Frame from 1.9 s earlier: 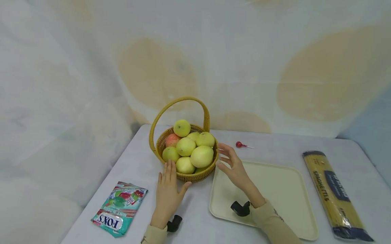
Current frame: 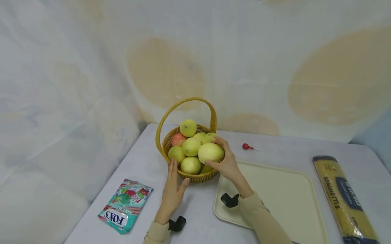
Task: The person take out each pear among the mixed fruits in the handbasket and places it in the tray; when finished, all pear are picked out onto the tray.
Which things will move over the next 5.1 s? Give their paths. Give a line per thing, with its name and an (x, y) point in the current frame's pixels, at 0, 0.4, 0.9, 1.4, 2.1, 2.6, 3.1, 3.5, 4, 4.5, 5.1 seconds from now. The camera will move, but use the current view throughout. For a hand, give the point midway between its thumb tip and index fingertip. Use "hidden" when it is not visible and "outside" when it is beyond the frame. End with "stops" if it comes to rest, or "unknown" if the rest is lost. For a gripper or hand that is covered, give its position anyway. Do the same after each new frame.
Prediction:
large pale yellow pear: (211, 153) (221, 153) (237, 154) (242, 158) (238, 162) (235, 164) stops
right hand: (210, 149) (222, 148) (243, 147) (246, 151) (239, 156) (236, 158) (231, 156) (229, 149) (221, 142) (217, 138) (212, 136)

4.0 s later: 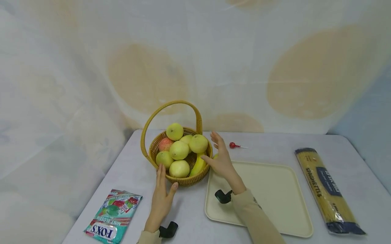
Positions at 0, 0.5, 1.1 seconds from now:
right hand: (208, 143) (203, 139) (198, 137)

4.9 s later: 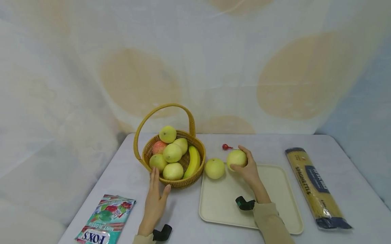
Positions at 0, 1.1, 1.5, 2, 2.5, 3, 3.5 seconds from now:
yellow-green pear: (236, 161) (234, 169) stops
right hand: (236, 155) (234, 155) (234, 154) (222, 150) (203, 146) (186, 150) (176, 146)

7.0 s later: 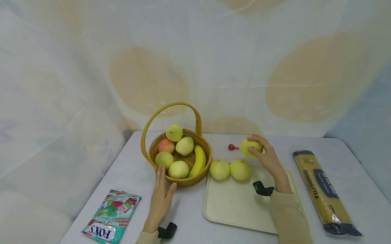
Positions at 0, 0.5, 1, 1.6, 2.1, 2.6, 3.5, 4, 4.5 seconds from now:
yellow-green pear: (251, 147) (265, 159) (262, 165) (261, 169) stops
right hand: (249, 144) (265, 150) (262, 156) (263, 158) (268, 157) (269, 149) (215, 145) (196, 152) (184, 157)

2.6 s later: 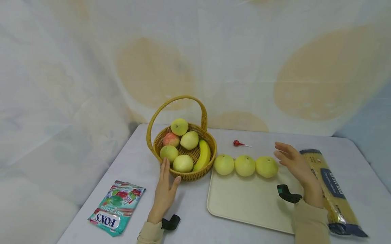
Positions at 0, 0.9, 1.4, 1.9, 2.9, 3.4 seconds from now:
right hand: (276, 147) (221, 140) (201, 147) (188, 152) (176, 163) (179, 163)

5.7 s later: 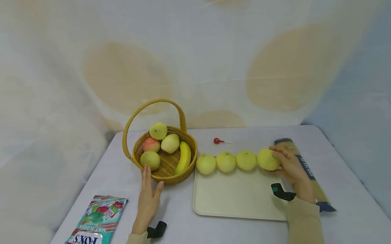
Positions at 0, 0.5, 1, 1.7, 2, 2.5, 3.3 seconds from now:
right hand: (271, 148) (270, 149) (275, 146) (257, 138) (224, 136) (195, 136) (172, 140)

